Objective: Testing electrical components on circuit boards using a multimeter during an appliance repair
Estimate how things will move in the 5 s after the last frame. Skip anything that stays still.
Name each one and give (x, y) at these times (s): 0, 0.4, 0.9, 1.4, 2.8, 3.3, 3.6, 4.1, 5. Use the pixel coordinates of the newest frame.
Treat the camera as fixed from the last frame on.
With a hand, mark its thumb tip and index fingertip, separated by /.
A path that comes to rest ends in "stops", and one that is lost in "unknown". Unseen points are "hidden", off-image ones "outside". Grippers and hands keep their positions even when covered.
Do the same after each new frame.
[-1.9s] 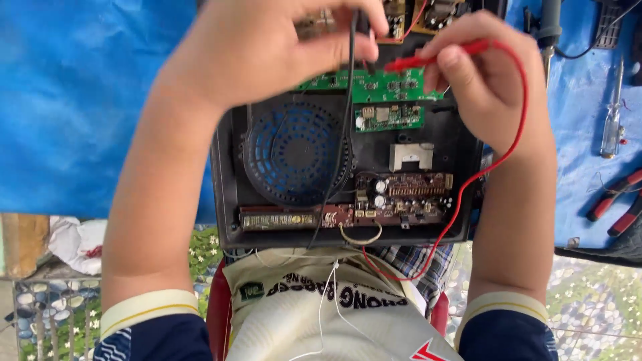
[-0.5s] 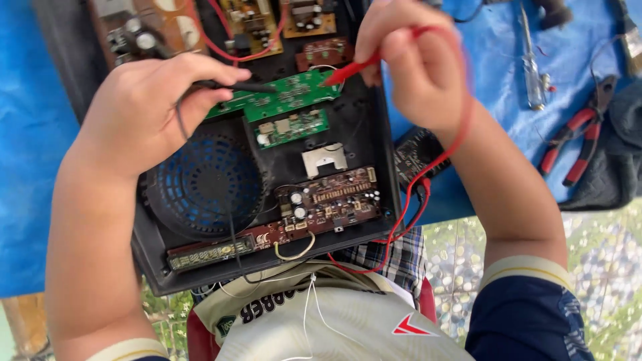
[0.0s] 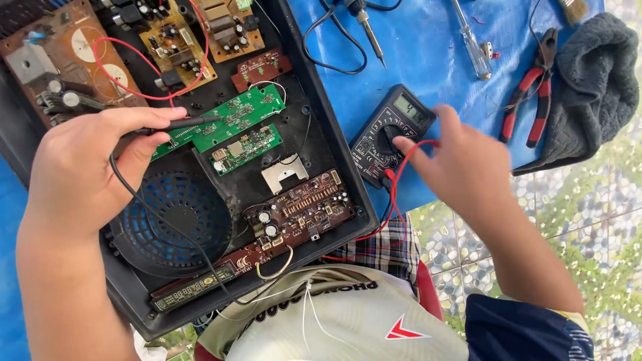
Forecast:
black multimeter test probe: (179, 123) (176, 112) (195, 100) (195, 106) (195, 108) (199, 113) stops
black digital multimeter: (391, 135) (383, 128) (382, 128) (382, 130) (353, 146) stops
left hand: (161, 130)/(164, 117) (157, 119)/(157, 104) (177, 101)/(176, 89) (182, 108)/(180, 94) (199, 110)/(190, 107) (204, 116)/(195, 110) (204, 112)/(193, 109) (211, 120)/(196, 109) (208, 113)/(191, 109)
right hand: (403, 137)/(441, 113) (395, 106)/(393, 68) (377, 130)/(386, 127) (376, 130)/(386, 128) (274, 86)/(274, 91) (273, 92)/(273, 95) (274, 93)/(274, 96) stops

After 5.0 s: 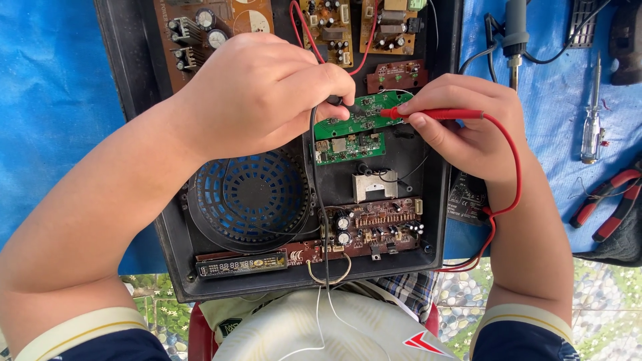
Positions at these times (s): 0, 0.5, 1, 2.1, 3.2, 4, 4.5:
black multimeter test probe: (341, 102) (363, 87) (366, 85) (340, 28) outside stops
red multimeter test probe: (431, 113) (441, 92) (438, 95) (461, 75) outside outside outside
left hand: (347, 104)/(338, 96) (346, 96)/(347, 98) (344, 90)/(346, 95) (312, 49)/(322, 42) (310, 1)/(315, 1) stops
right hand: (412, 112)/(405, 112) (429, 87)/(433, 89) (420, 91)/(425, 92) (478, 85)/(447, 69) outside (391, 1)/outside (392, 2)/outside

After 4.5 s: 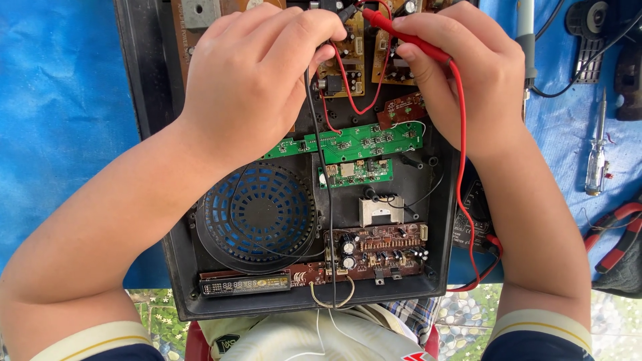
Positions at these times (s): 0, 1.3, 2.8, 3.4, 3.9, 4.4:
black multimeter test probe: (343, 15) (343, 71) (387, 132) (377, 132) (376, 125) (378, 124)
red multimeter test probe: (404, 36) (393, 63) (477, 118) (458, 124) (458, 125) (450, 128)
left hand: (329, 38)/(332, 38) (333, 69)/(332, 67) (369, 163)/(381, 148) (353, 143)/(362, 141) (358, 138)/(361, 130) (359, 136)/(363, 129)
right hand: (406, 40)/(401, 24) (393, 71)/(386, 53) (535, 106)/(481, 108) (480, 114)/(452, 118) (471, 123)/(448, 120) (464, 128)/(442, 126)

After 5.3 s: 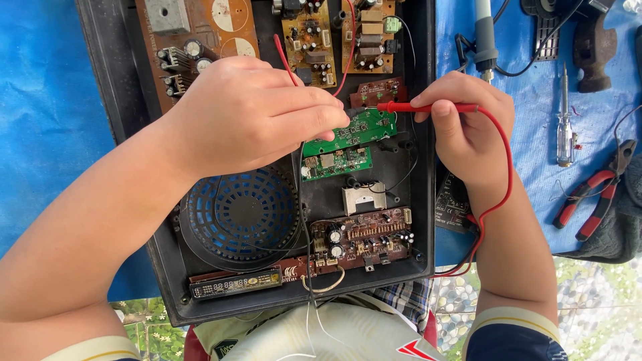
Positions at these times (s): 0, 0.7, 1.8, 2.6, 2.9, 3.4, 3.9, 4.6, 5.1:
black multimeter test probe: (350, 113) (351, 115) (333, 142) (329, 146) (328, 158) (330, 158) stops
red multimeter test probe: (425, 107) (428, 110) (423, 129) (422, 140) (404, 155) (407, 151) stops
left hand: (330, 125)/(338, 120) (332, 125)/(338, 120) (323, 130)/(327, 134) (310, 130)/(323, 139) (309, 141)/(321, 154) (314, 147)/(330, 154) (316, 147)/(330, 153) stops
right hand: (440, 98)/(418, 104) (442, 97)/(420, 105) (439, 120)/(415, 128) (429, 136)/(413, 137) (407, 149)/(397, 155) (410, 139)/(400, 152) (406, 139)/(397, 153) (404, 144)/(397, 155) (409, 140)/(399, 152)

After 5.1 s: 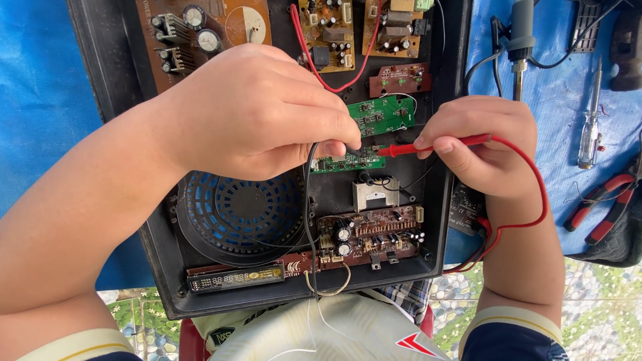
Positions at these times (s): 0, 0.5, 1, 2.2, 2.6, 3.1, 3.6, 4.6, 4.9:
black multimeter test probe: (352, 150) (351, 151) (351, 151) (349, 148) (352, 149) (354, 150) (353, 151) (182, 92) (95, 62)
red multimeter test probe: (431, 146) (427, 147) (427, 147) (429, 146) (427, 147) (427, 147) (425, 149) (385, 145) (271, 98)
right hand: (435, 137)/(420, 149) (430, 138)/(418, 150) (430, 138)/(418, 150) (433, 136)/(418, 149) (429, 138)/(417, 150) (431, 137)/(417, 149) (430, 142)/(415, 151) (409, 149)/(377, 127) (278, 116)/(260, 81)

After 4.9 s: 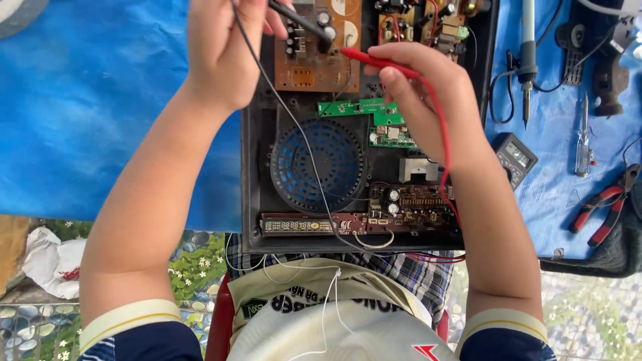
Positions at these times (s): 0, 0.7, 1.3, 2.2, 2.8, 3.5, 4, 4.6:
black multimeter test probe: (299, 20) (313, 52) (309, 45) (315, 54) (322, 55) (316, 53) (320, 50) (298, 36)
red multimeter test probe: (379, 62) (365, 78) (366, 79) (360, 83) stops
left hand: outside (304, 40)/(311, 46) (317, 48)/(320, 30) (319, 63)/(318, 45) (320, 56)/(329, 49) (301, 45)/(323, 51) (302, 44)/(324, 43) (268, 12)/(297, 23)
right hand: (385, 72)/(370, 54) (370, 86)/(363, 71) (369, 87)/(365, 70) (361, 95)/(360, 78) (359, 98)/(359, 80) (358, 100)/(358, 82) (358, 98)/(356, 82) (361, 99)/(361, 84)

